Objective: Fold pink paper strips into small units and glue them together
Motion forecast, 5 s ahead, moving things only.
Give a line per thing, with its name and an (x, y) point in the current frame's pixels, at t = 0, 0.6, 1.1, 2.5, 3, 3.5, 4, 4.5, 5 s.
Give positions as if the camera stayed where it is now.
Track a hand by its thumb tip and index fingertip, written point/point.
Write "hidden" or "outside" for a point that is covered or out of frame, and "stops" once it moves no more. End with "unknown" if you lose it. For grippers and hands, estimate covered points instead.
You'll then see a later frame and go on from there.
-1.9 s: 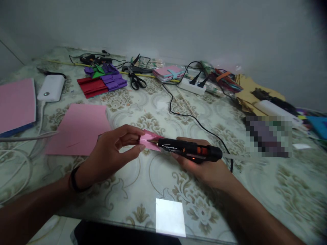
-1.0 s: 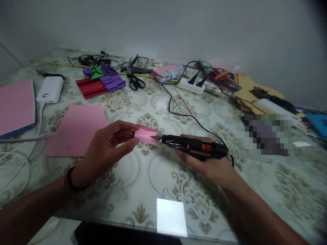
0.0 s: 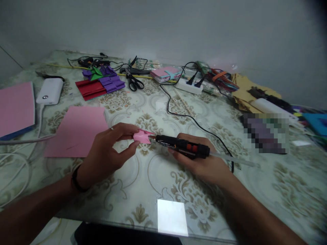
small folded pink paper: (143, 137) (146, 137) (153, 146) (152, 169) (152, 165) (152, 170) (150, 165) (149, 161) (150, 167)
black hot glue gun: (182, 146) (178, 135) (171, 137) stops
left hand: (138, 142)/(139, 133) (139, 141)/(136, 132) (144, 148)/(148, 142) (146, 164)/(146, 169) (146, 160)/(143, 166) (147, 168)/(145, 173) (140, 161)/(143, 166) (138, 158)/(140, 160) (146, 162)/(148, 166)
right hand: (170, 150)/(181, 156) (178, 141)/(176, 138) (176, 141)/(168, 140) (153, 166)/(157, 172) (156, 160)/(160, 168) (153, 169)/(157, 173) (156, 164)/(159, 168) (157, 160)/(159, 164) (153, 164)/(155, 168)

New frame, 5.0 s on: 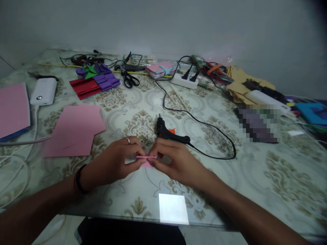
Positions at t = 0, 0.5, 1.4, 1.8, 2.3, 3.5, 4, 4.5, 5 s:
small folded pink paper: (147, 161) (146, 165) (150, 166) (145, 159) (147, 162) (146, 158) (146, 160) (145, 151) (146, 151)
left hand: (143, 157)/(144, 161) (141, 161)/(141, 170) (143, 162)/(145, 169) (137, 156)/(136, 163) (141, 160)/(141, 164) (137, 155)/(141, 157) (140, 156)/(142, 158) (137, 146)/(138, 150) (140, 148)/(142, 150)
right hand: (149, 159)/(151, 163) (148, 164)/(151, 168) (154, 163)/(155, 167) (163, 154)/(164, 155) (152, 161)/(154, 166) (152, 156)/(153, 158) (148, 159)/(150, 161) (152, 151)/(154, 152) (154, 151)/(157, 154)

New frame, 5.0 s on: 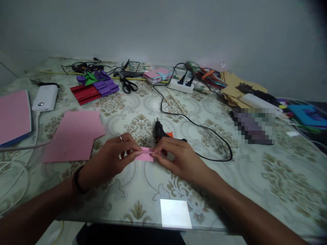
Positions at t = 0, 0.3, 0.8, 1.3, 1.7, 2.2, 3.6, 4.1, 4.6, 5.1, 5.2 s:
small folded pink paper: (145, 154) (144, 155) (141, 160) (143, 164) (142, 165) (144, 162) (145, 146) (142, 154) (142, 157) (146, 156) (145, 156)
left hand: (139, 152)/(141, 154) (139, 154)/(140, 157) (133, 157)/(137, 161) (137, 161)/(137, 164) (138, 160)/(135, 167) (139, 159)/(135, 167) (143, 157)/(146, 140) (141, 153)/(149, 155) unknown
right hand: (152, 154)/(155, 157) (151, 156)/(151, 157) (149, 160)/(148, 162) (148, 162)/(149, 165) (144, 162)/(146, 166) (154, 161)/(154, 164) (150, 153)/(155, 157) (149, 157)/(147, 150) (151, 155)/(148, 154) (153, 151)/(150, 152) (152, 152)/(149, 153)

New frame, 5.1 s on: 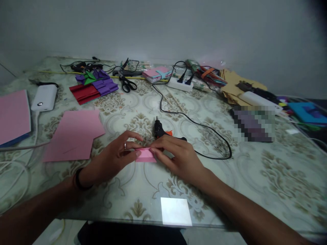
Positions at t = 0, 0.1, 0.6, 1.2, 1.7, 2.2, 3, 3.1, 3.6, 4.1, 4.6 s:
small folded pink paper: (145, 154) (144, 155) (145, 156) (141, 145) (140, 143) (138, 142) (139, 143) (139, 143) (139, 143) (138, 142) (137, 142)
black hot glue gun: (162, 133) (162, 133) (162, 133) (164, 137) (185, 124) (167, 149) (165, 150) (165, 151) (165, 151) (168, 149) (171, 147)
left hand: (141, 152)/(141, 143) (140, 151)/(140, 144) (136, 151)/(145, 155) (137, 153)/(142, 140) (136, 152)/(140, 136) (139, 153)/(143, 134) (138, 154)/(145, 136) (138, 155)/(145, 136) (138, 155)/(144, 136) (137, 154)/(143, 134) (137, 153)/(142, 133)
right hand: (152, 150)/(149, 151) (151, 151)/(148, 152) (152, 149)/(153, 155) (169, 141)/(167, 133) (175, 129)/(180, 132) (157, 154)/(169, 158) (156, 156)/(166, 160) (156, 155)/(167, 160) (157, 155)/(168, 160) (159, 152)/(168, 158) (163, 151)/(172, 156)

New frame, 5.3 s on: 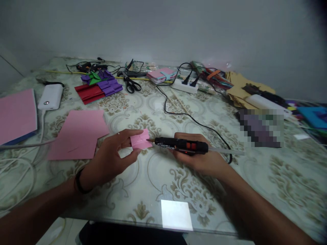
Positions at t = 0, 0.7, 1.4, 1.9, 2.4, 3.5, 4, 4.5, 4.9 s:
small folded pink paper: (141, 140) (140, 141) (139, 142) (142, 143) (148, 150) (150, 155) (151, 155) (146, 160) (145, 163)
black hot glue gun: (181, 145) (178, 145) (169, 153) (172, 136) stops
left hand: (139, 150)/(143, 132) (138, 149)/(144, 134) (137, 149)/(145, 135) (140, 151)/(144, 136) (144, 157)/(152, 144) (146, 160)/(151, 152) (144, 151)/(137, 161) (141, 157)/(142, 158) (141, 158)/(140, 164)
right hand: (171, 150)/(179, 155) (170, 150)/(176, 155) (171, 153)/(169, 153) (178, 144)/(175, 135) (163, 145)/(159, 142) (160, 154)/(154, 153) (160, 154)/(156, 155) (153, 158)/(149, 160) (148, 161)/(147, 163)

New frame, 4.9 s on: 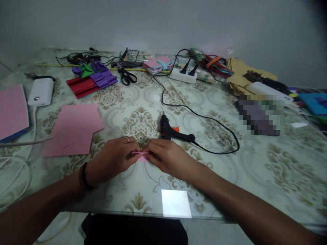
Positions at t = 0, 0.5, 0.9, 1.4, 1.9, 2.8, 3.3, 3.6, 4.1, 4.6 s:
right hand: (144, 154)/(143, 156) (142, 154)/(144, 156) (142, 153)/(145, 156) (142, 154)/(144, 156) (144, 154)/(146, 158) (148, 156)/(150, 159) (149, 152)/(150, 155) (143, 155)/(144, 157) (143, 152)/(144, 153) (147, 150)/(147, 152)

